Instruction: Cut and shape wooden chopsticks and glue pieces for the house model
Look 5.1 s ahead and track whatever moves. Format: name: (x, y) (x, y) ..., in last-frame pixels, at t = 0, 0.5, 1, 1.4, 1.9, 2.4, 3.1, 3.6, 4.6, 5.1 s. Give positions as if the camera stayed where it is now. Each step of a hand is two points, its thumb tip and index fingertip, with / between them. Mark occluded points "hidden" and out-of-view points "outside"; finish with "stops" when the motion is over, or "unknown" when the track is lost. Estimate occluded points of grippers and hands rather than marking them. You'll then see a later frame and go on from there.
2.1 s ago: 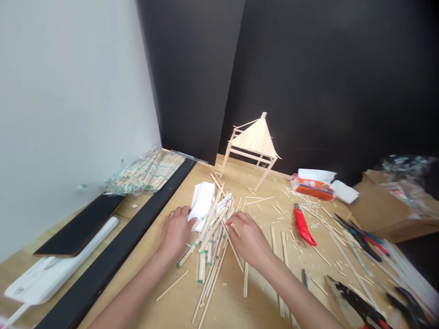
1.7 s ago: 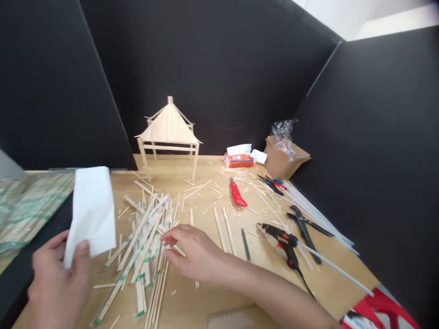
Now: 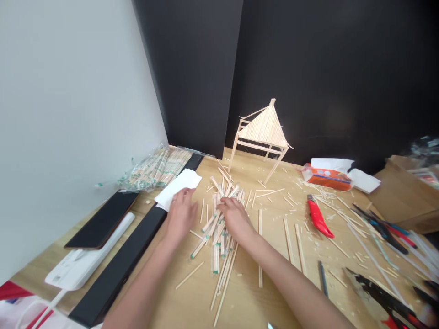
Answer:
pile of wrapped and bare chopsticks: (219, 227) (219, 227) (219, 227) (219, 227) (219, 227) (219, 227) (219, 227) (223, 206) (202, 210) (202, 210)
bare wooden chopstick pair: hidden (234, 199) (232, 196) (258, 208) (248, 200) (245, 212) (260, 250) (270, 245) (265, 243) (264, 241)
left hand: (196, 202)/(196, 190) (217, 222)/(214, 216) (215, 219)/(209, 222) (214, 212)/(211, 208) (220, 210)/(220, 206) (218, 209)/(219, 210) (246, 235)/(247, 225) (229, 237)/(229, 225) (263, 263)/(268, 238) (262, 265)/(267, 241)
right hand: (227, 213)/(215, 208) (241, 198)/(231, 196) (238, 199)/(230, 199) (247, 201)/(247, 199) (252, 200)/(254, 200) (249, 212)/(250, 212) (296, 302)/(282, 279) (292, 291)/(276, 260) (274, 268)/(265, 261) (269, 269)/(262, 255)

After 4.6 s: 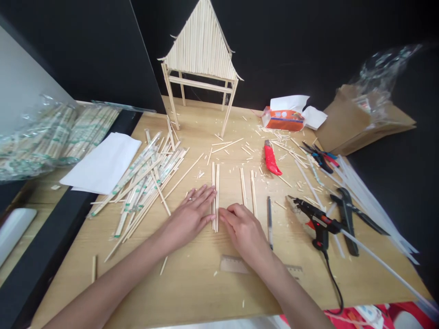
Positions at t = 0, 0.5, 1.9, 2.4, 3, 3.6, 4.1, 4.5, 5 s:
bare wooden chopstick pair: (244, 188) (244, 188) (244, 188) (240, 199) (223, 198) stops
bare wooden chopstick pair: (254, 195) (254, 195) (254, 195) (254, 195) (254, 195) (254, 195) (254, 195) (254, 204) (240, 204)
right hand: (224, 218)/(217, 213) (219, 220)/(214, 209) (235, 210)/(229, 200) (241, 207)/(237, 197) (228, 207)/(222, 196) (224, 202)/(217, 195) (220, 201)/(213, 194) (255, 198)/(253, 196) (242, 202)/(242, 206)

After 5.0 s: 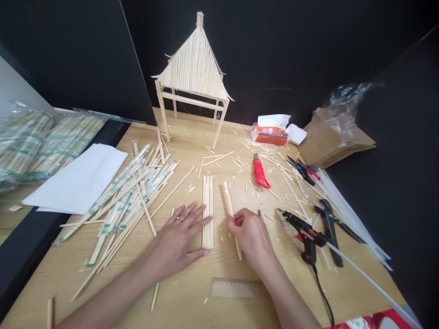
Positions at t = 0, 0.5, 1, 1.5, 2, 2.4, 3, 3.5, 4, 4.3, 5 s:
bare wooden chopstick pair: (232, 219) (216, 214) (213, 212) (213, 214) hidden hidden hidden hidden hidden hidden hidden
bare wooden chopstick pair: hidden hidden hidden hidden hidden hidden hidden (115, 195) (160, 206) (163, 211) (160, 208)
left hand: (206, 247)/(212, 218) (206, 248)/(213, 217) (206, 248)/(213, 215) (209, 260)/(210, 215) (211, 292)/(218, 280) (211, 290)/(216, 274) (209, 280)/(212, 273) (188, 249)/(197, 244) (147, 207)/(146, 204) (149, 203)/(151, 205) (143, 191)/(143, 199)
right hand: (234, 217)/(234, 221) (218, 210)/(217, 206) (218, 209)/(213, 204) (224, 208)/(220, 202) (189, 198)/(181, 202) (140, 193)/(148, 191) (141, 177)/(136, 177) (142, 184)/(137, 182) (172, 214)/(169, 221) (171, 219)/(173, 229) (178, 216)/(171, 223)

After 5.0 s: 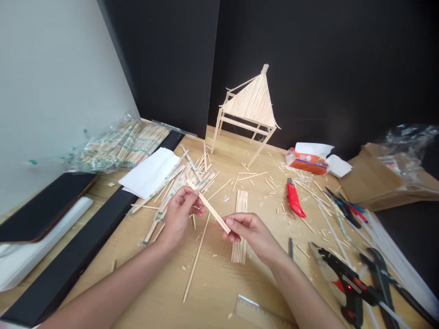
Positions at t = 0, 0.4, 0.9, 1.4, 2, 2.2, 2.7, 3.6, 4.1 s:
bare wooden chopstick pair: (210, 208) (213, 204) (237, 273) (235, 278) (219, 242) (211, 208) (212, 203) (216, 209) (217, 210)
bare wooden chopstick pair: hidden hidden hidden hidden (207, 156) (215, 163) (218, 208) stops
left hand: (199, 191)/(197, 197) (214, 199)/(213, 197) (243, 281)/(246, 278) (230, 304)/(238, 298) (222, 230)/(227, 229) (213, 202)/(219, 200) (218, 203)/(221, 199) (220, 209)/(222, 203) (223, 212)/(223, 206)
right hand: (226, 219)/(216, 224) (225, 221)/(222, 227) (221, 204)/(220, 212) (189, 190)/(193, 197) (208, 164)/(210, 164) (218, 176)/(220, 183) (225, 225)/(226, 229) (225, 228)/(227, 231) (224, 230)/(226, 233)

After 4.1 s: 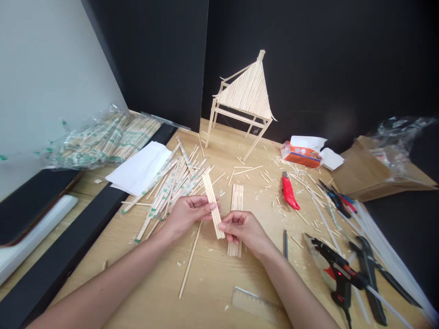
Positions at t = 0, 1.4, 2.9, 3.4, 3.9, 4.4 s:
pile of wrapped and bare chopsticks: (170, 187) (170, 188) (179, 185) (185, 190) (183, 184) (190, 191)
left hand: (218, 208)/(218, 201) (242, 309)/(246, 291) unknown
right hand: (219, 225)/(222, 228) (182, 202)/(176, 200) (183, 192)/(178, 191) (207, 184)/(193, 177) (181, 206)/(164, 200) (216, 192)/(203, 185)

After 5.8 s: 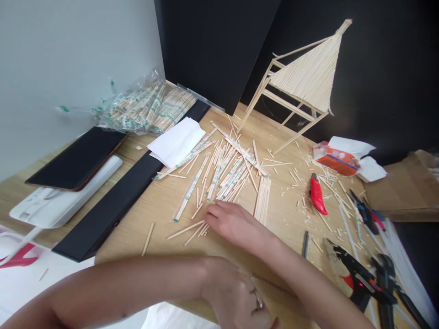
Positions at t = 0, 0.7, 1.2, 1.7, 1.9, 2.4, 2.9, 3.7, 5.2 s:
bare wooden chopstick pair: hidden (265, 231) (253, 204) (251, 204) (251, 201) (246, 197) (239, 186) (248, 202) (253, 208)
bare wooden chopstick pair: hidden hidden hidden (254, 205) (254, 202) (249, 198) (252, 192) (262, 210) (262, 210)
row of aligned wooden chopsticks: (262, 206) (262, 206) (262, 206) (262, 206) (262, 206) (262, 206) (262, 206) (266, 212) (312, 245)
left hand: (262, 322)/(257, 314) (269, 239)/(269, 239) (257, 214)/(263, 209) (258, 208)/(256, 203) (260, 207)/(256, 202) (256, 201)/(254, 194) (249, 188)/(245, 179) (258, 204)/(249, 189) (260, 208)/(254, 196)
right hand: (213, 221)/(213, 225) (272, 192)/(270, 185) (266, 214)/(260, 211) (254, 213)/(247, 219) (252, 212)/(245, 217) (247, 216)/(243, 214) (251, 215)/(247, 218) (268, 205)/(264, 192) (271, 228)/(268, 210)

